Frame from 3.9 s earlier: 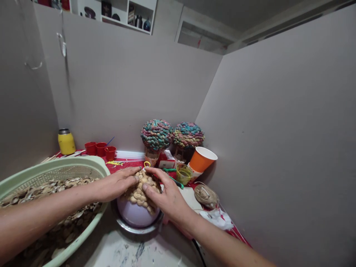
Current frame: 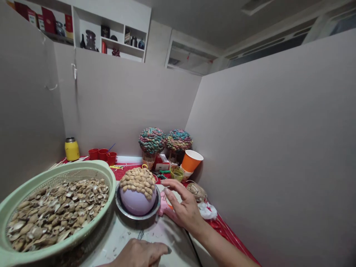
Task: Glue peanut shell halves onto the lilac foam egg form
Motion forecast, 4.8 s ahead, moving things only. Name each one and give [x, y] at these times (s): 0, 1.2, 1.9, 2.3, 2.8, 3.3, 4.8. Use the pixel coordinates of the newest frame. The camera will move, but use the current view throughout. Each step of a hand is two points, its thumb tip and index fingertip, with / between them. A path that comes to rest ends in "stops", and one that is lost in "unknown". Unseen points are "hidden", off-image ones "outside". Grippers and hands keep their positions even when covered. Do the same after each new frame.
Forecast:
pink hot glue gun: [164, 205] [164, 205] [164, 205] [164, 205] [168, 206] [178, 201] [184, 186]
left hand: outside/[168, 256] [138, 237]/[145, 232] [137, 235]/[145, 234] [131, 234]/[143, 230] [130, 240]/[143, 235] [130, 245]/[144, 238] unknown
right hand: [166, 189]/[161, 185] [160, 200]/[152, 176] [159, 195]/[151, 172] [173, 198]/[170, 193] [171, 215]/[172, 214] [188, 212]/[185, 201] [174, 189]/[162, 183]

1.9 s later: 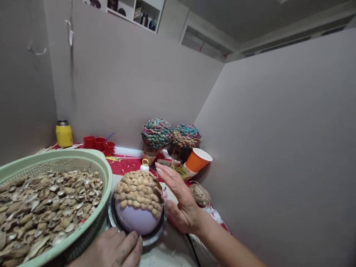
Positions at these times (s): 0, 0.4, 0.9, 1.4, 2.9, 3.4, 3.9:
lilac foam egg partly covered with shells: [139, 202] [139, 202] [139, 202] [139, 202] hidden [148, 201] [149, 200]
pink hot glue gun: [166, 196] [166, 196] [171, 210] [185, 207] [200, 193] [209, 196] hidden
left hand: [133, 247]/[142, 245] [127, 250]/[141, 241] [125, 255]/[140, 245] [124, 262]/[141, 251] unknown
right hand: [167, 203]/[158, 172] [178, 201]/[174, 195] [172, 219]/[172, 217] [194, 218]/[190, 206] [184, 194]/[167, 184] [189, 196]/[173, 184] unknown

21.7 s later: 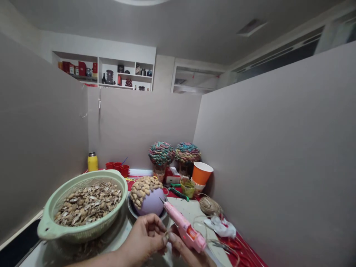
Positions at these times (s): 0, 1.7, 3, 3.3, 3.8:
pink hot glue gun: [184, 226] [194, 242] [190, 250] [190, 247] [189, 247]
peanut shell half: [166, 236] [160, 227] [158, 222] stops
left hand: [177, 243]/[164, 233] [161, 226]/[155, 222] [160, 220]/[156, 217] stops
right hand: [171, 234]/[171, 244] [180, 242]/[185, 249] [181, 248]/[188, 260] [182, 245]/[190, 258] [177, 243]/[190, 257]

